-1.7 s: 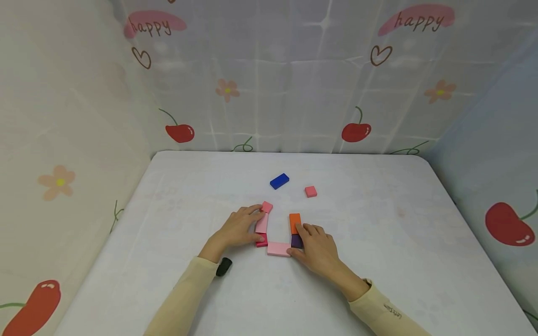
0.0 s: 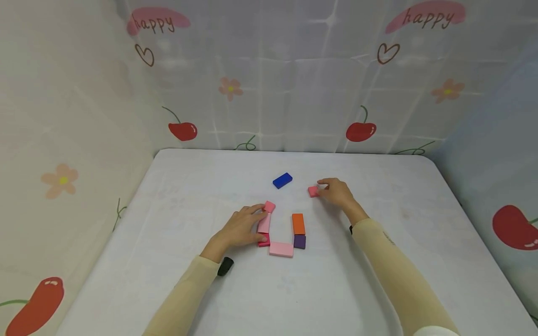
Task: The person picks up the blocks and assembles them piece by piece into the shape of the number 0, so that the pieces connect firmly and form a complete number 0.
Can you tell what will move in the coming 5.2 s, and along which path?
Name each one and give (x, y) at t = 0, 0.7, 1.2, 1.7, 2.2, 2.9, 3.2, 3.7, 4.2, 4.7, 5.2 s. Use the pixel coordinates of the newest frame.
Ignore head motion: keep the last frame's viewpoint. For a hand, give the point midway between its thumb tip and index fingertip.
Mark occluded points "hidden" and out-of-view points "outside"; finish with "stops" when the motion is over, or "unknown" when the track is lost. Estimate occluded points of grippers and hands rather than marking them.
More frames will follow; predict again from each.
small pink square block: (314, 191) (308, 195) (303, 198) (299, 201) (297, 204) (295, 207) stops
right hand: (321, 187) (314, 192) (308, 195) (304, 199) (302, 202) (300, 204) (300, 204) (299, 205) (298, 188) (291, 177) (290, 179)

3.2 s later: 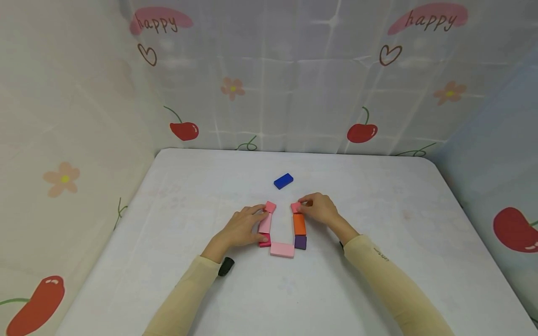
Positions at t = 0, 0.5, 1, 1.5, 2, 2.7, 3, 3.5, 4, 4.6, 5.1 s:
blue rectangular block: (283, 181) (283, 181) (283, 181) (283, 181) (283, 183) (280, 185) (281, 188) (283, 194) (283, 198) stops
right hand: (301, 205) (300, 206) (299, 189) (292, 178) (291, 180) (288, 183) (290, 186) (291, 191) (291, 195) stops

